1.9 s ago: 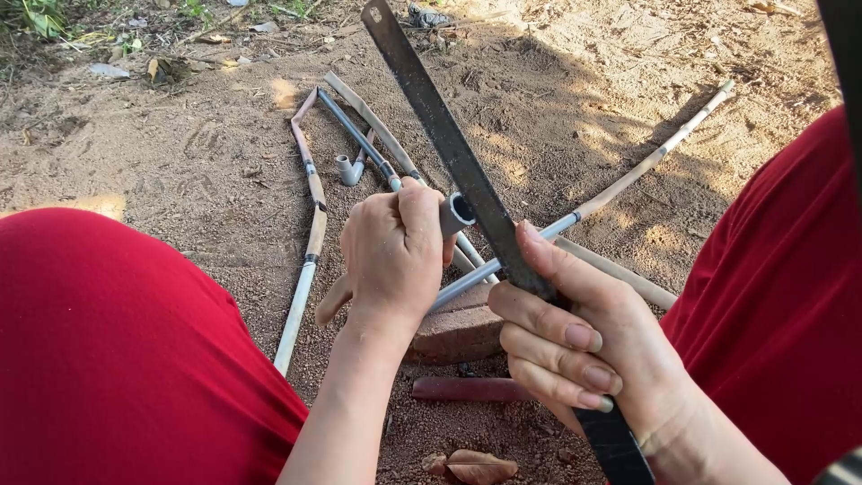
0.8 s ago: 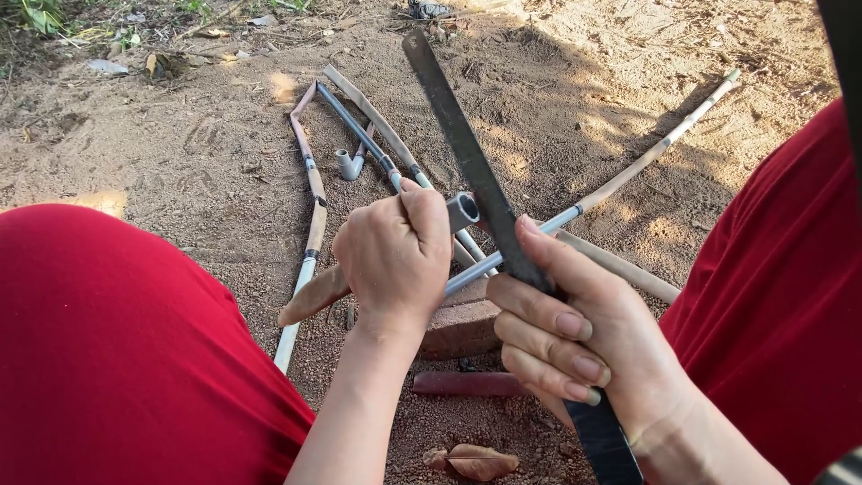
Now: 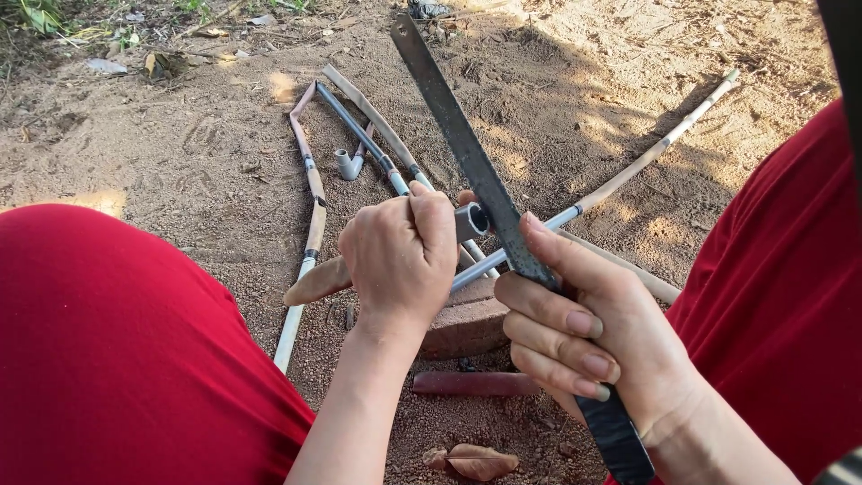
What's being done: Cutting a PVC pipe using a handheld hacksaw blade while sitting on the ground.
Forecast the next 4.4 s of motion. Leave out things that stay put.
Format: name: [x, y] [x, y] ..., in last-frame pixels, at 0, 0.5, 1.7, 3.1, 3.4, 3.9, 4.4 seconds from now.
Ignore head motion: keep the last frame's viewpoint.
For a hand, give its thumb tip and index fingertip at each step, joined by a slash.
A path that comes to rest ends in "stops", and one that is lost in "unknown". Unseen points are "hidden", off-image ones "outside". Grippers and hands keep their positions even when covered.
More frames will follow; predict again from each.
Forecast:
hacksaw blade with black taped handle: [513, 242] [512, 238] [531, 249] [507, 232] [529, 240] [507, 231] [527, 240]
wooden stick with short gray PVC pipe end: [382, 259] [386, 263] [388, 272] [397, 277] [411, 277] [400, 279] [399, 279]
left hand: [424, 187]/[446, 249] [422, 187]/[448, 253] [422, 190]/[449, 258] [428, 193]/[462, 255] [441, 190]/[473, 253] [427, 192]/[465, 255] [425, 192]/[466, 254]
right hand: [540, 220]/[473, 209] [544, 223]/[498, 235] [551, 219]/[489, 220] [541, 218]/[487, 230] [551, 211]/[475, 211] [542, 220]/[488, 233] [551, 214]/[478, 209]

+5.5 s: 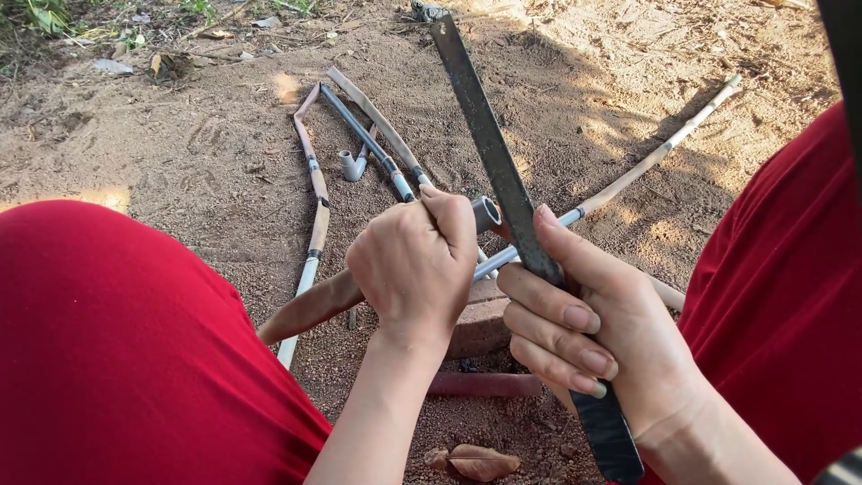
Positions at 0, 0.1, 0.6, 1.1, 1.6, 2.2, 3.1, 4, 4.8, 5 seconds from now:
hacksaw blade with black taped handle: [527, 237] [523, 240] [508, 214] [496, 218] [501, 219] [481, 217] [479, 242] [486, 253] [493, 244] [505, 231]
wooden stick with short gray PVC pipe end: [377, 272] [376, 270] [383, 274] [386, 269] [383, 267] [402, 263] stops
left hand: [432, 190]/[446, 255] [436, 191]/[448, 251] [444, 193]/[455, 251] [423, 187]/[446, 252] [429, 188]/[448, 238] [425, 193]/[463, 249] [420, 187]/[464, 254] [427, 197]/[463, 259] [434, 196]/[465, 266] [442, 192]/[465, 254]
right hand: [555, 213]/[481, 204] [545, 217]/[491, 227] [525, 232]/[475, 206] [515, 235]/[459, 205] [513, 237]/[466, 209] [500, 256]/[465, 202] [504, 262]/[457, 190] [508, 262]/[452, 210] [507, 250]/[472, 245] [524, 244]/[488, 250]

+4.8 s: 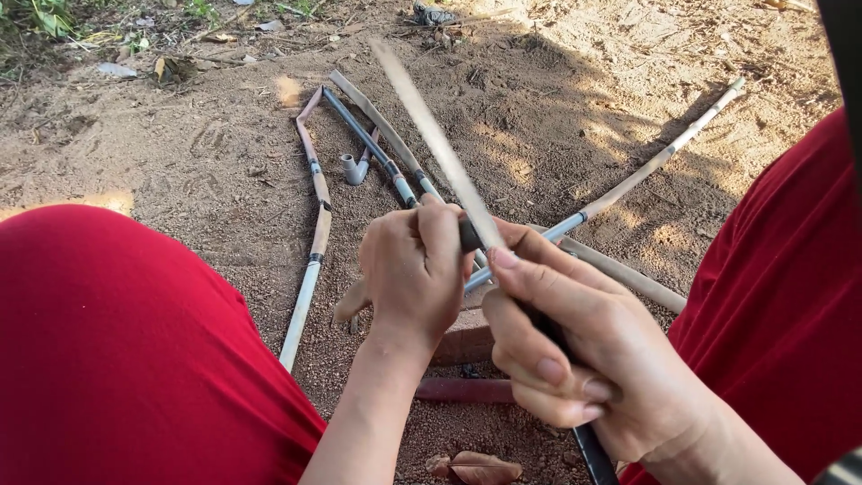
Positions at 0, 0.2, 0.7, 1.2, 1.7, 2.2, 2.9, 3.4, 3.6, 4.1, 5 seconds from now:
hacksaw blade with black taped handle: [496, 249] [508, 237] [495, 247] [487, 251] [513, 256] [567, 247] [595, 204] [591, 226] [571, 234] [575, 222] [601, 210]
wooden stick with short gray PVC pipe end: [404, 273] [406, 270] [402, 272] [403, 269] [401, 274] [400, 294] [388, 276] [412, 281] [420, 282] [416, 283] [410, 276]
left hand: [437, 201]/[468, 271] [445, 196]/[467, 258] [439, 200]/[474, 263] [421, 193]/[459, 265] [410, 186]/[455, 256] [435, 184]/[472, 243] [478, 198]/[481, 257] [455, 187]/[491, 245] [462, 187]/[494, 249] [487, 200]/[489, 266] [468, 190]/[479, 259]
right hand: [511, 256]/[475, 250] [527, 250]/[491, 256] [515, 256]/[485, 253] [512, 262]/[459, 235] [540, 236]/[464, 230] [540, 251]/[519, 243] [534, 232]/[535, 245] [550, 227]/[535, 229] [556, 215]/[527, 251] [545, 232]/[537, 267] [558, 219]/[538, 224]

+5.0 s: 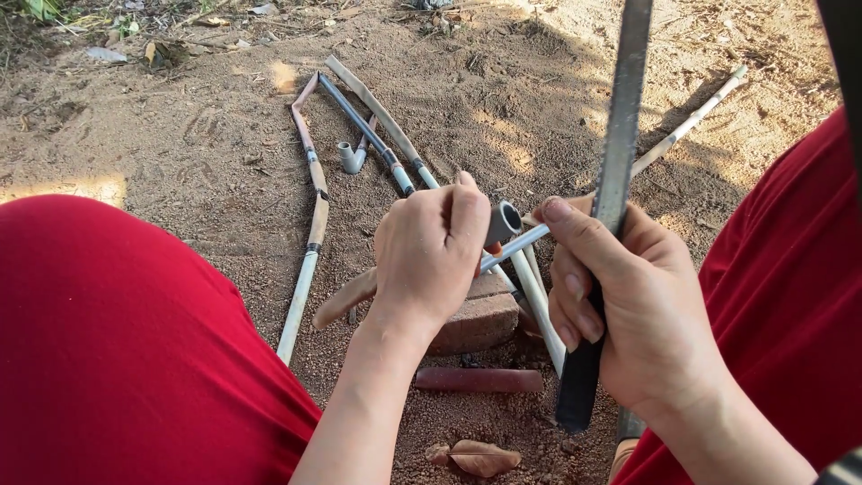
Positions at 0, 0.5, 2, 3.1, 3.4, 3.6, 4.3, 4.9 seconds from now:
hacksaw blade with black taped handle: [612, 202] [607, 189] [598, 210] [484, 242] [484, 242] [494, 237] [497, 230] [507, 236]
wooden stick with short gray PVC pipe end: [411, 269] [428, 283] [411, 276] [363, 290] [362, 288] [364, 282] [380, 268] [380, 271]
left hand: [472, 180]/[482, 252] [497, 203]/[503, 267] [490, 179]/[493, 217] [434, 190]/[444, 251] [433, 189]/[436, 243] [435, 196]/[443, 260] [436, 188]/[462, 257] [443, 191]/[466, 256]
right hand: [566, 212]/[545, 217] [546, 227]/[523, 216] [600, 195]/[534, 197] [492, 263]/[473, 207] [491, 266]/[470, 206] [513, 253]/[477, 210] [522, 254]/[480, 206] [530, 244]/[484, 195]

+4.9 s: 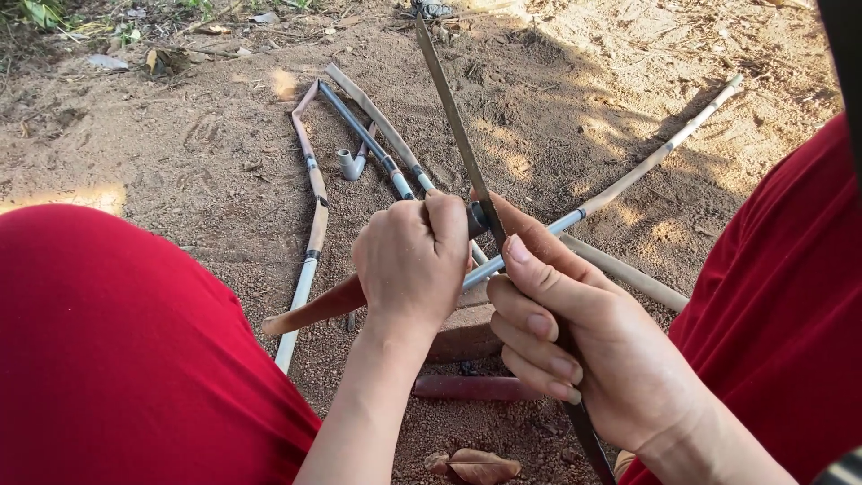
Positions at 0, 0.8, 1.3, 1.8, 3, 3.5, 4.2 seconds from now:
hacksaw blade with black taped handle: [501, 240] [510, 224] [473, 229] [489, 230] [551, 257] [562, 282] [525, 236]
wooden stick with short gray PVC pipe end: [377, 275] [395, 275] [378, 266] [376, 262] [381, 270] [401, 245] [483, 189]
left hand: [439, 196]/[463, 260] [441, 195]/[475, 264] [424, 190]/[453, 259] [430, 184]/[466, 256] [407, 173]/[458, 251] [523, 228]/[508, 155] [476, 200]/[500, 214]
right hand: [524, 247]/[478, 199] [531, 237]/[472, 194] [507, 266]/[465, 208] [517, 263]/[474, 205] [571, 214]/[496, 199] [553, 216]/[523, 255] [507, 266]/[539, 202]

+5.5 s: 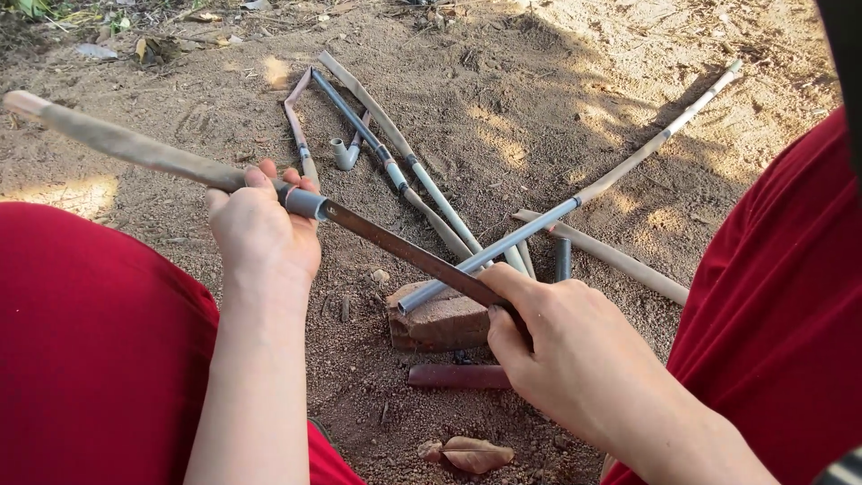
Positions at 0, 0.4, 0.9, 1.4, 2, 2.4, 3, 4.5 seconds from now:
hacksaw blade with black taped handle: [458, 280] [453, 297] [460, 315] [478, 303] [467, 293] [457, 313] [476, 291] [457, 309]
wooden stick with short gray PVC pipe end: [168, 159] [175, 129] [234, 154] [228, 170] [183, 154] [202, 135] [171, 116] [246, 160]
left hand: [248, 175]/[238, 165] [253, 156]/[241, 143] [255, 147]/[257, 136] [268, 139]/[287, 134] [274, 156]/[272, 154] [259, 135]/[268, 122] [281, 133]/[263, 117] [284, 137]/[288, 129]
right hand: [507, 321]/[479, 303] [480, 315]/[455, 341] [490, 311]/[457, 344] [485, 308]/[449, 342] [490, 321]/[478, 347] [497, 323]/[500, 347] [489, 316]/[495, 353] [471, 317]/[488, 360]

